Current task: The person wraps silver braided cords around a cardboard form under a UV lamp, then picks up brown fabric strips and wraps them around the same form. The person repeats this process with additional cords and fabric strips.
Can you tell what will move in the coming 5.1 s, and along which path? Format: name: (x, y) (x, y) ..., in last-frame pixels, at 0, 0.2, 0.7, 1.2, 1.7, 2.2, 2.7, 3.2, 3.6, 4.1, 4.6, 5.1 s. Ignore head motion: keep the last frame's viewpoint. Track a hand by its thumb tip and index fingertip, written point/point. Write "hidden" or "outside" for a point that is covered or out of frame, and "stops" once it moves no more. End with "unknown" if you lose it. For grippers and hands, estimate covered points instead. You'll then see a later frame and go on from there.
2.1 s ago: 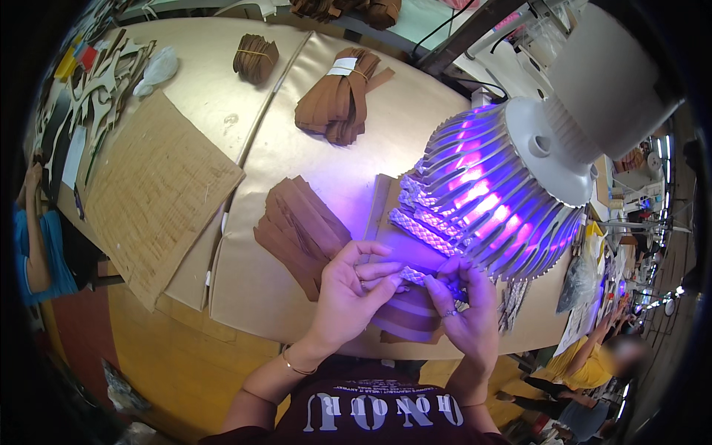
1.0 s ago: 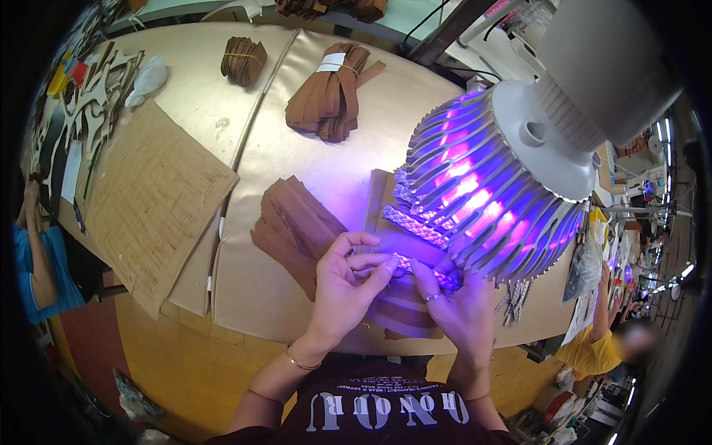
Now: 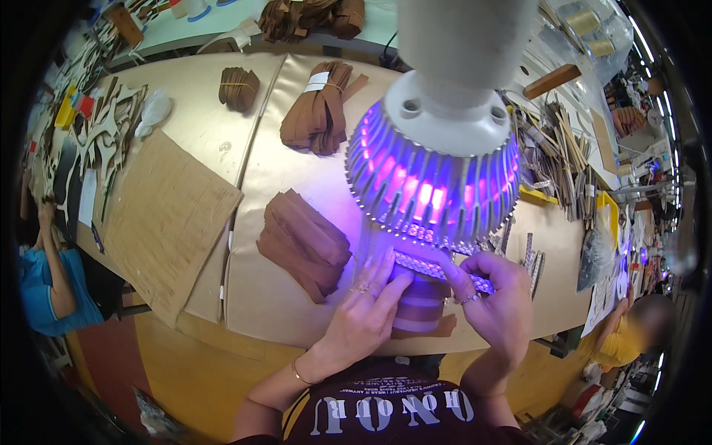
silver braided cord: (441, 271) (438, 267) (420, 265) (408, 266) (397, 260) (405, 262) (402, 261) (393, 262) (392, 260) (389, 261) (395, 271) (399, 264)
left hand: (393, 293)/(406, 273) (394, 292)/(412, 267) (389, 293)/(406, 266) (392, 293)/(398, 267) (395, 299)/(401, 267) (411, 306)/(418, 269) (417, 308)/(419, 268) (412, 310)/(412, 269) (413, 310)/(414, 268) (410, 311)/(411, 269) (405, 312)/(415, 270) (412, 307)/(415, 272)
right hand: (448, 272)/(460, 276) (448, 263)/(461, 270) (451, 259)/(470, 269) (440, 262)/(458, 271) (434, 259)/(444, 269) (450, 265)/(454, 278) (454, 266)/(455, 282) (448, 267)/(445, 280) (450, 266)/(451, 278) (449, 266)/(448, 279) (447, 283)/(451, 291) (460, 271)/(463, 284)

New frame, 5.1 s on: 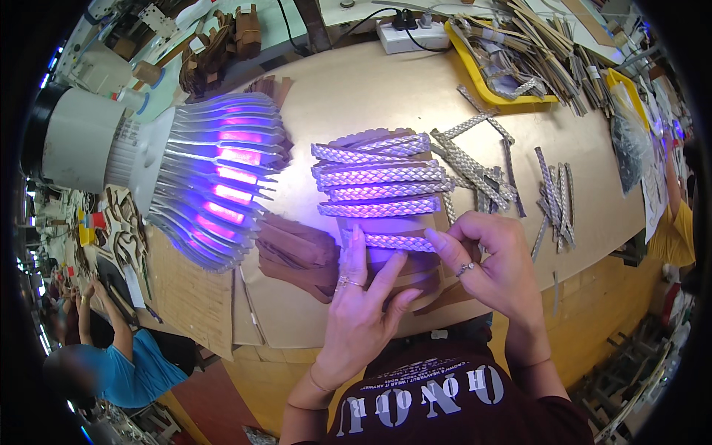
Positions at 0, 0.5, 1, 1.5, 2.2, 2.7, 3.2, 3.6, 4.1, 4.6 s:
silver braided cord: (398, 243) (394, 241) (391, 244) (388, 238) (456, 159) (470, 170) stops
silver braided cord: hidden hidden hidden hidden hidden hidden hidden (543, 200) (573, 214) (583, 202)
brown fabric strip: (397, 239) (397, 239) (397, 239) (397, 239) (397, 239) (384, 228) (394, 236) stops
left hand: (410, 289)/(398, 253) (411, 294)/(400, 250) (408, 296)/(396, 253) (409, 289)/(397, 248) (353, 267)/(345, 247) (343, 239)/(341, 239) (309, 278)/(285, 259) (391, 312)/(388, 306) (390, 324)/(386, 319) (523, 276)/(542, 230)
right hand: (436, 240)/(452, 251) (433, 234)/(448, 244) (427, 235)/(438, 242) (421, 231)/(429, 233) (460, 174)/(473, 200) (423, 232)/(433, 217) (529, 242)/(547, 231) (535, 234)/(537, 215) (600, 244)/(587, 202) (602, 209)/(593, 190)

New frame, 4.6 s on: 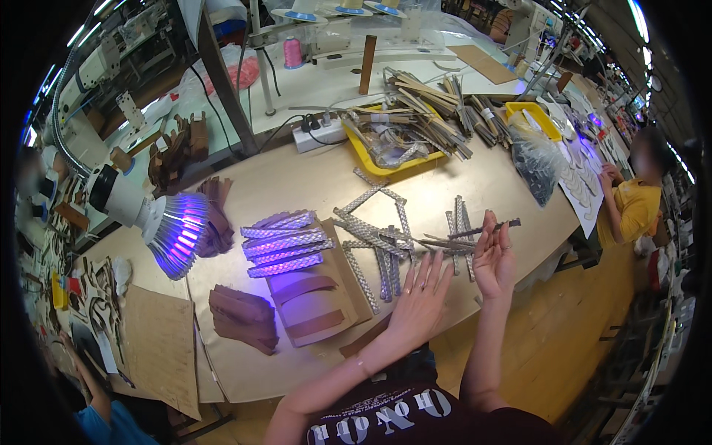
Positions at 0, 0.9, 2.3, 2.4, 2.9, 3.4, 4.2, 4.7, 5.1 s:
silver braided cord: (485, 229) (481, 256) (326, 291) (319, 286) (314, 297) (321, 293) (315, 295) stops
left hand: (445, 309)/(447, 265) (449, 289)/(448, 252) (282, 310)/(272, 279) (275, 305)/(263, 276) (296, 320)/(285, 288) (303, 305)/(294, 294) (296, 313)/(283, 292) stops
right hand: (506, 227)/(491, 215) (505, 244)/(489, 235) (350, 296)/(347, 285) (345, 284)/(345, 273) (326, 298)/(312, 265) (325, 292)/(318, 279) (318, 297)/(317, 274) (318, 297)/(316, 273) (312, 296)/(310, 269)

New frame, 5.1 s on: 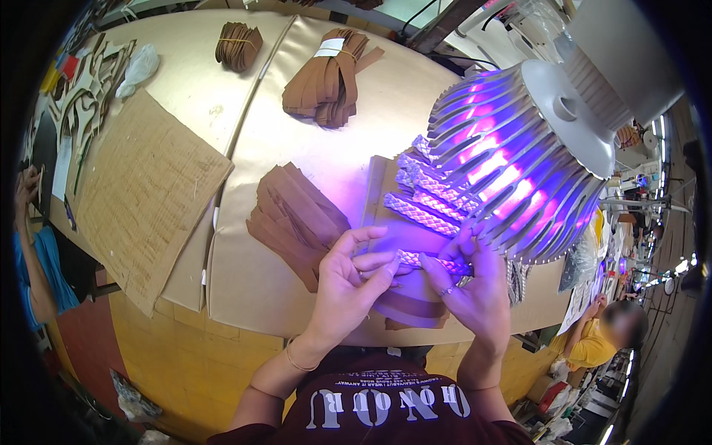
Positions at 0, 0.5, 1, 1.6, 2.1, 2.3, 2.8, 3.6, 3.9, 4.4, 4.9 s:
silver braided cord: (434, 264) (436, 262) (455, 263) (450, 262) (434, 265) (427, 265) (428, 267) (417, 266) (412, 266) (423, 261) (427, 213)
left hand: (392, 268)/(383, 229) (396, 286)/(405, 266) (399, 292)/(422, 265) (394, 289)/(416, 265) (391, 292)/(406, 265) (405, 305)/(419, 276) (413, 314)/(422, 276) (406, 317)/(418, 276) (404, 316)/(418, 276) (420, 314)/(432, 278) (531, 394)/(551, 370)
right hand: (426, 264)/(450, 239) (419, 261)/(444, 233) (461, 261)/(480, 267) (455, 261)/(471, 267) (443, 266)/(454, 271) (433, 267)/(444, 271) (453, 276)/(455, 285) (440, 268)/(435, 272) (432, 270)/(432, 274) (458, 276)/(456, 278) (478, 225)/(479, 231)

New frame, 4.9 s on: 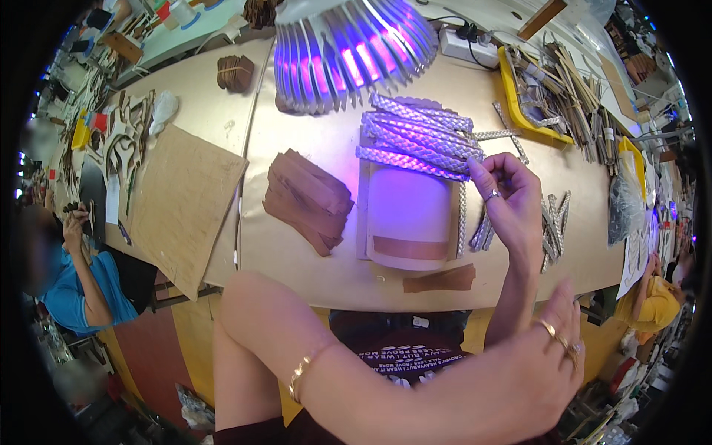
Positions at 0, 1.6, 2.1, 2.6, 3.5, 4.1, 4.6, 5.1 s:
bunch of silver braided cords: (553, 226) (553, 226) (547, 218) (542, 231) (534, 238) (552, 219) stops
left hand: (553, 351)/(575, 317) (466, 310)/(484, 288) (469, 316)/(482, 296) (525, 259)/(526, 225) (521, 257)/(526, 237) (505, 256)/(522, 241) (515, 275)/(519, 268) (504, 277)/(509, 263)
right hand: (470, 166)/(476, 173) (533, 243)/(543, 243) (535, 242)/(538, 243) (549, 257)/(543, 256) (571, 265)/(561, 262) (535, 247)/(542, 241) (532, 242)/(538, 238) (561, 256)/(545, 247)

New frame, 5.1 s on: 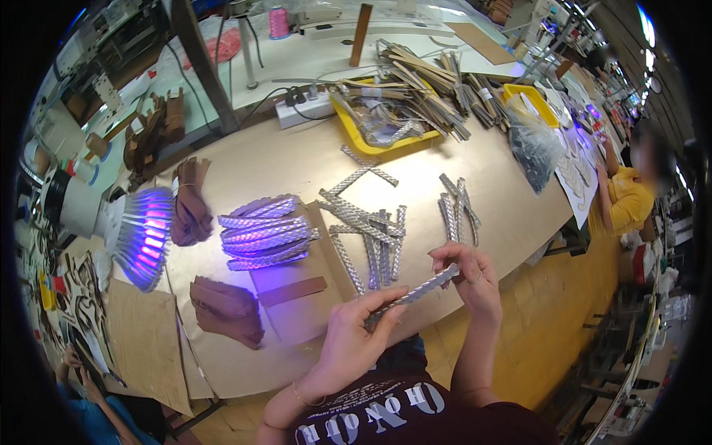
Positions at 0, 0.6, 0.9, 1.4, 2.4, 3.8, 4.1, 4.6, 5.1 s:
silver braided cord: (416, 293) (333, 296) (306, 299) (304, 295) stops
left hand: (399, 308)/(402, 292) (281, 313)/(284, 284) (272, 310)/(262, 277) (277, 311)/(257, 284) (284, 309)/(270, 286) (280, 310)/(268, 285) stops
right hand: (454, 258)/(435, 257) (389, 254)/(378, 253) (362, 303)/(357, 286) (321, 300)/(314, 289) (304, 296)/(303, 288) (294, 298)/(295, 288) stops

